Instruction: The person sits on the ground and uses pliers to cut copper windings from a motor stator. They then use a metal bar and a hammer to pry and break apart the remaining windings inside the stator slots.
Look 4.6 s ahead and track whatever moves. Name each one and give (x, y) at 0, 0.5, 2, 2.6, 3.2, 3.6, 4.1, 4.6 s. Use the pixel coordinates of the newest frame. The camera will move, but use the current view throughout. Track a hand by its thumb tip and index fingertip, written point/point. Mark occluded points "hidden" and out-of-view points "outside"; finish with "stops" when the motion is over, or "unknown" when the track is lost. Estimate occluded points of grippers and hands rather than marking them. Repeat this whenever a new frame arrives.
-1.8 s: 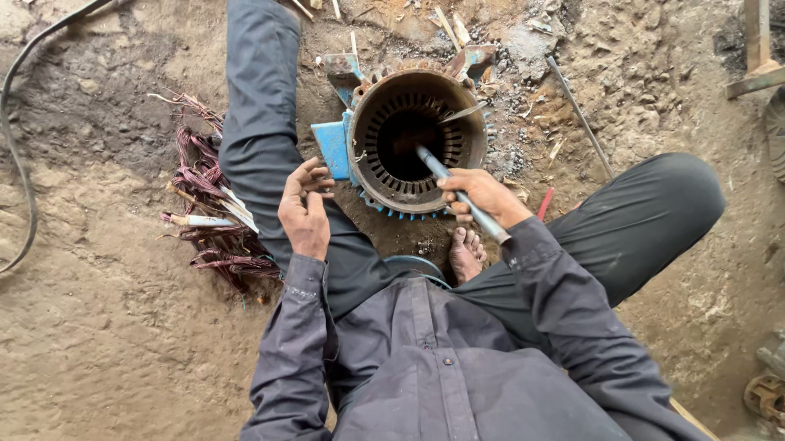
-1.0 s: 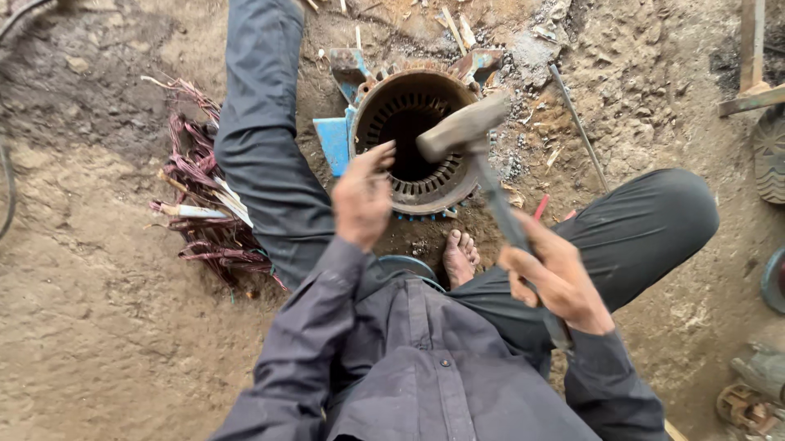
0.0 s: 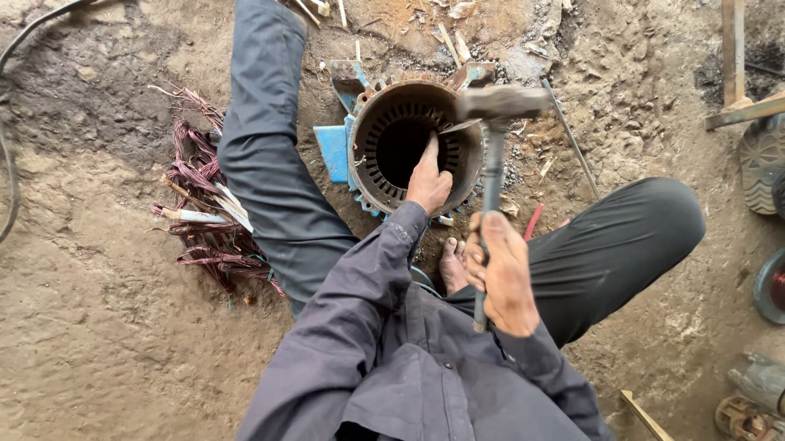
metal-handled hammer: (493, 175) (504, 180) (562, 151) (555, 149) (557, 146) (557, 149) (556, 149) (561, 141)
flat dark metal bar: (459, 127) (455, 128) (415, 151) (399, 152) (455, 124) (477, 104) (462, 85) (461, 83)
left hand: (446, 167)/(433, 122) (444, 167)/(431, 122) (404, 159)/(414, 137) (384, 160)/(395, 146) (423, 127)/(418, 112) (462, 103)/(459, 85) (458, 79)/(460, 73) (463, 77)/(465, 62)
right hand: (495, 219)/(474, 232) (502, 223)/(481, 234) (565, 171)/(541, 187) (557, 172)/(534, 188) (558, 167)/(533, 185) stops

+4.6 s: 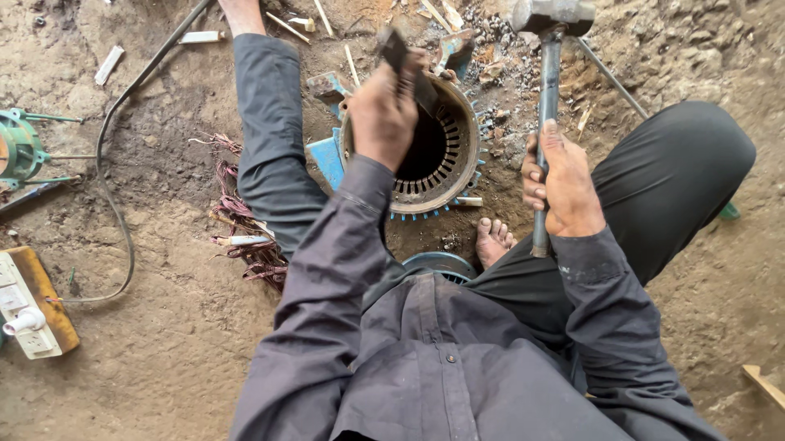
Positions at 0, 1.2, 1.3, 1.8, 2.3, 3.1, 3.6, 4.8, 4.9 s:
metal-handled hammer: (548, 98) (398, 188) (407, 188) (392, 200) (382, 203) (389, 190) (399, 196) (537, 75) (541, 76)
flat dark metal bar: (408, 71) hidden hidden hidden (391, 86) hidden hidden (437, 108) (441, 103)
left hand: (415, 62)/(415, 46) (440, 103)/(440, 91) (438, 101)/(436, 91) (430, 106)/(422, 105) (386, 95)/(386, 95) (416, 102)/(422, 93) (430, 116)/(430, 100) (442, 114)/(441, 90) (443, 113)/(442, 89)
right hand: (554, 124)/(532, 149) (386, 260)/(391, 231) (389, 254)/(392, 228) (380, 262)/(380, 238) (373, 278)/(372, 253) (378, 258)/(382, 235) (390, 260)/(392, 238) (586, 39)/(607, 74) (579, 23)/(588, 66)

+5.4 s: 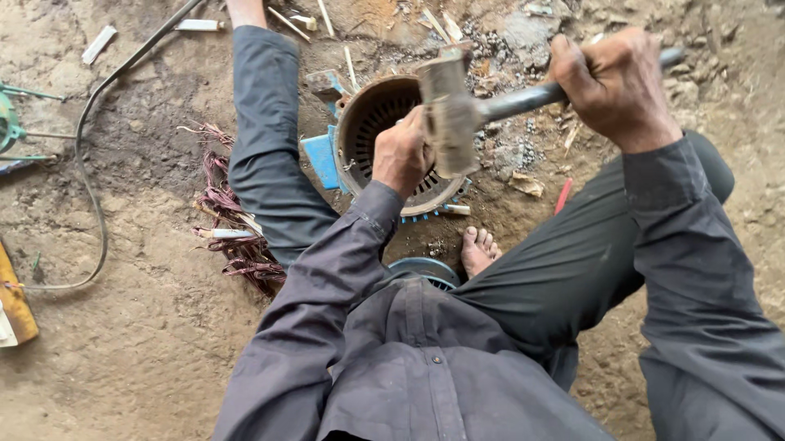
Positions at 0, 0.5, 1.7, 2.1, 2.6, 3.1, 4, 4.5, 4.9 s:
metal-handled hammer: (521, 102) (517, 103) (518, 98) (518, 98) (523, 88) (425, 154) (426, 179) (425, 179) (430, 175)
left hand: (432, 129)/(434, 108) (436, 120)/(434, 121) (432, 119)/(433, 118) (436, 115)/(435, 111) (437, 111)/(443, 93) (375, 149)/(383, 138) (353, 198)/(364, 183) stops
right hand: (561, 54)/(570, 99) (546, 67)/(579, 103) (540, 63)/(570, 96) (542, 64)/(573, 100) (543, 55)/(573, 83) (481, 209)/(463, 205) (435, 187)/(420, 189) (434, 185)/(427, 187) (439, 190)/(428, 188)

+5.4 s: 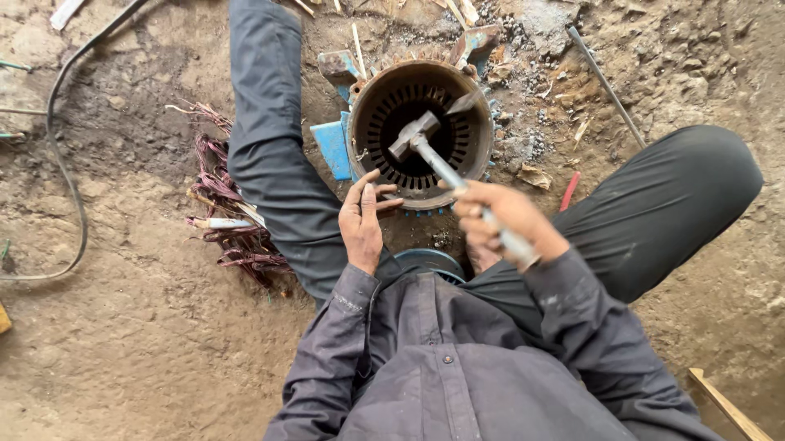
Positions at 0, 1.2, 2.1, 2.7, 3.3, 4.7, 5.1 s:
metal-handled hammer: (446, 174) (443, 158) (536, 180) (487, 161) (517, 154) (468, 165) (467, 167)
flat dark metal bar: (464, 103) (464, 103) (462, 101) (461, 100) (466, 97) (444, 123) (442, 123)
left hand: (368, 188)/(377, 171) (366, 188)/(377, 171) (419, 148)/(414, 125) (446, 134)/(445, 100) (464, 110)/(458, 84) (450, 111)/(451, 100) (453, 108)/(451, 108)
right hand: (463, 193)/(444, 188) (444, 165)/(435, 171) (560, 262)/(526, 219) (476, 214)/(466, 212) (506, 214)/(481, 224) (467, 197)/(452, 215) (470, 194)/(458, 214)

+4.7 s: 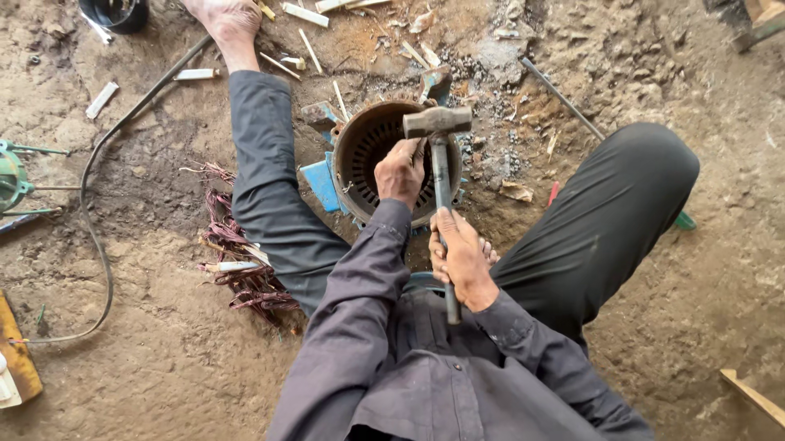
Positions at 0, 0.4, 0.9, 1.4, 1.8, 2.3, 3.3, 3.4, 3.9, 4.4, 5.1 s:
metal-handled hammer: (442, 184) (441, 185) (530, 142) (520, 149) (516, 150) (515, 152) (512, 154) (512, 154) (512, 154) (506, 154) (431, 183)
flat dark metal bar: (417, 151) (416, 151) (405, 168) (394, 185) (362, 161) (360, 157) (352, 128) (351, 128) (341, 123) (379, 115) hidden
left hand: (422, 141)/(421, 131) (424, 138)/(423, 138) (413, 154)/(413, 159) (393, 197)/(386, 206) (350, 186)/(339, 186) (349, 157)/(343, 156) (335, 115)/(337, 128) (332, 118)/(335, 133) (315, 111)/(322, 119) (376, 106)/(369, 117) (405, 130)/(402, 137)
right hand: (445, 212)/(435, 230) (447, 209)/(440, 229) (533, 155)/(516, 174) (526, 159)/(510, 179) (521, 159)/(506, 178) (520, 159)/(505, 178) (518, 161)/(502, 181) (517, 162)/(502, 181) (515, 161)/(501, 181) (511, 162)/(497, 181) (446, 226)/(432, 248)

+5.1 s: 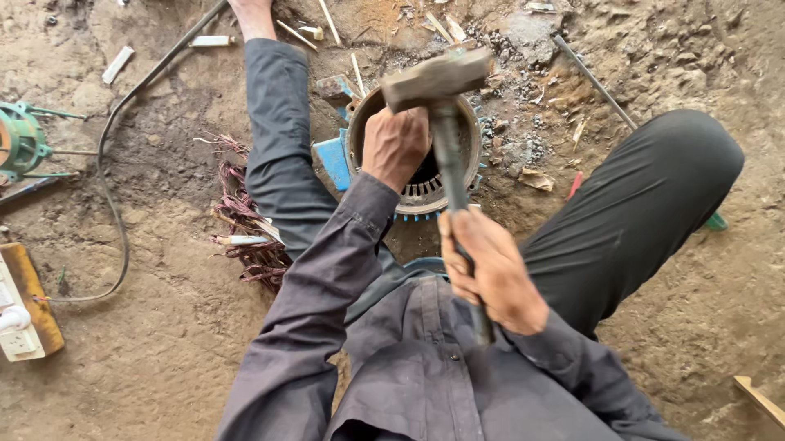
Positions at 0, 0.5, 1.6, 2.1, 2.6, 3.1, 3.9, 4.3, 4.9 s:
metal-handled hammer: (450, 168) (411, 226) (568, 179) (543, 169) (424, 191) (419, 194) (393, 222) (426, 212) (525, 174)
flat dark metal bar: hidden hidden (392, 91) (390, 93) hidden hidden (405, 102) (400, 104) (393, 106)
left hand: (425, 109)/(421, 117) (396, 133)/(396, 123) (386, 91)/(389, 78) (385, 90)/(385, 80) (415, 120)/(413, 121) (414, 120)/(411, 123) (416, 99)/(414, 83) (430, 122)/(430, 109) (406, 112)/(411, 105)
right hand: (463, 215)/(446, 236) (433, 275)/(424, 287) (570, 211)/(547, 227) (546, 200)/(522, 218) (431, 240)/(421, 257) (430, 234)/(416, 258) (421, 274)/(407, 299) (443, 257)/(428, 276) (532, 224)/(507, 244)

